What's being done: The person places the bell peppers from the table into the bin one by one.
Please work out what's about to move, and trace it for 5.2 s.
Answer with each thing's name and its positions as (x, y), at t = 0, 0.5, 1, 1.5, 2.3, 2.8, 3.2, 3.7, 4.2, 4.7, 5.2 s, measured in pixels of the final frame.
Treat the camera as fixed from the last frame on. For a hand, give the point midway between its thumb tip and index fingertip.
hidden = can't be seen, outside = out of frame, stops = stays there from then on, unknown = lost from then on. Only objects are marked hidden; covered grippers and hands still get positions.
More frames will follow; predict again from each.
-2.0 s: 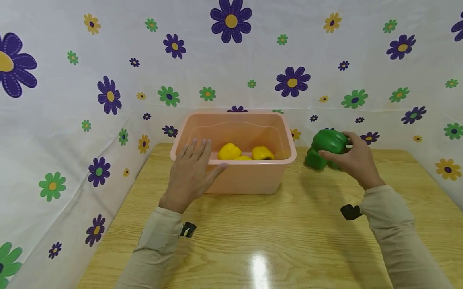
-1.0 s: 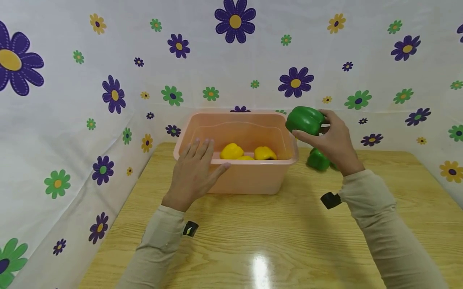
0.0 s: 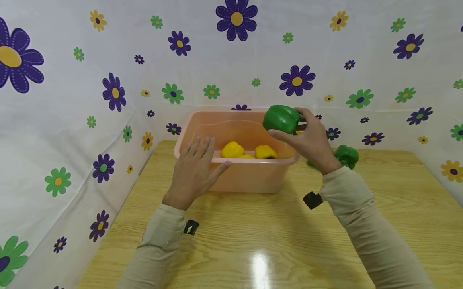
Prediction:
green bell pepper: (281, 120) (274, 121) (271, 122) (248, 156) stops
green bell pepper: (313, 162) (313, 162) (313, 162) (313, 162) (313, 162) (313, 162) (313, 162) (313, 162) (313, 162) (313, 162) (313, 152)
right hand: (271, 123) (264, 124) (261, 125) (269, 120) (298, 115) (312, 118) (314, 123) (310, 135) (307, 145) (306, 149) (305, 151)

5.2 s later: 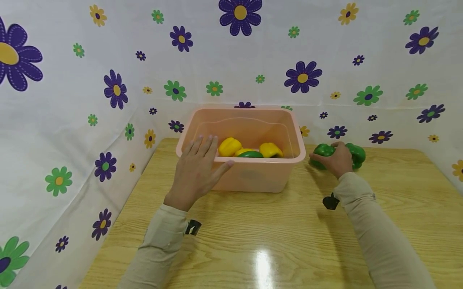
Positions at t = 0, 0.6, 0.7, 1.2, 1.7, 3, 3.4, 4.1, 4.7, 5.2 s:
green bell pepper: (323, 156) (321, 156) (321, 156) (321, 156) (326, 155) (334, 122) (325, 113) (312, 109) (308, 107) (299, 108)
right hand: (310, 150) (308, 154) (308, 154) (309, 156) (314, 155) (320, 123) (310, 116) (298, 111) (295, 111) (294, 112)

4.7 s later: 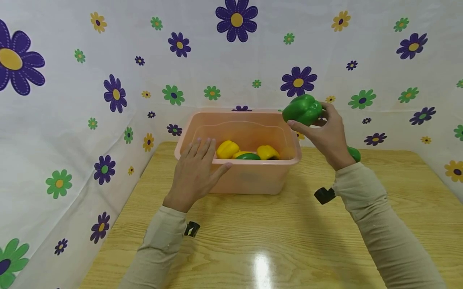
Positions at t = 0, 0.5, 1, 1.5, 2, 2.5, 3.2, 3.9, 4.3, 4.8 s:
green bell pepper: (302, 111) (294, 112) (250, 143) stops
green bell pepper: (352, 156) (352, 156) (352, 156) (352, 156) (352, 156) (352, 156) (352, 156) (341, 155) stops
right hand: (291, 114) (289, 115) (296, 114) (309, 114) (326, 120) (336, 132) (338, 148) (336, 155) stops

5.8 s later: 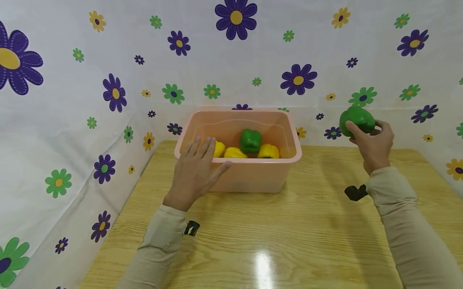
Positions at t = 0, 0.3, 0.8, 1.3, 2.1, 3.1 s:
green bell pepper: (357, 122) (346, 110) (332, 102) (320, 99) (301, 106) (256, 152)
right hand: (343, 123) (334, 112) (320, 105) (309, 103) (292, 110) (290, 109)

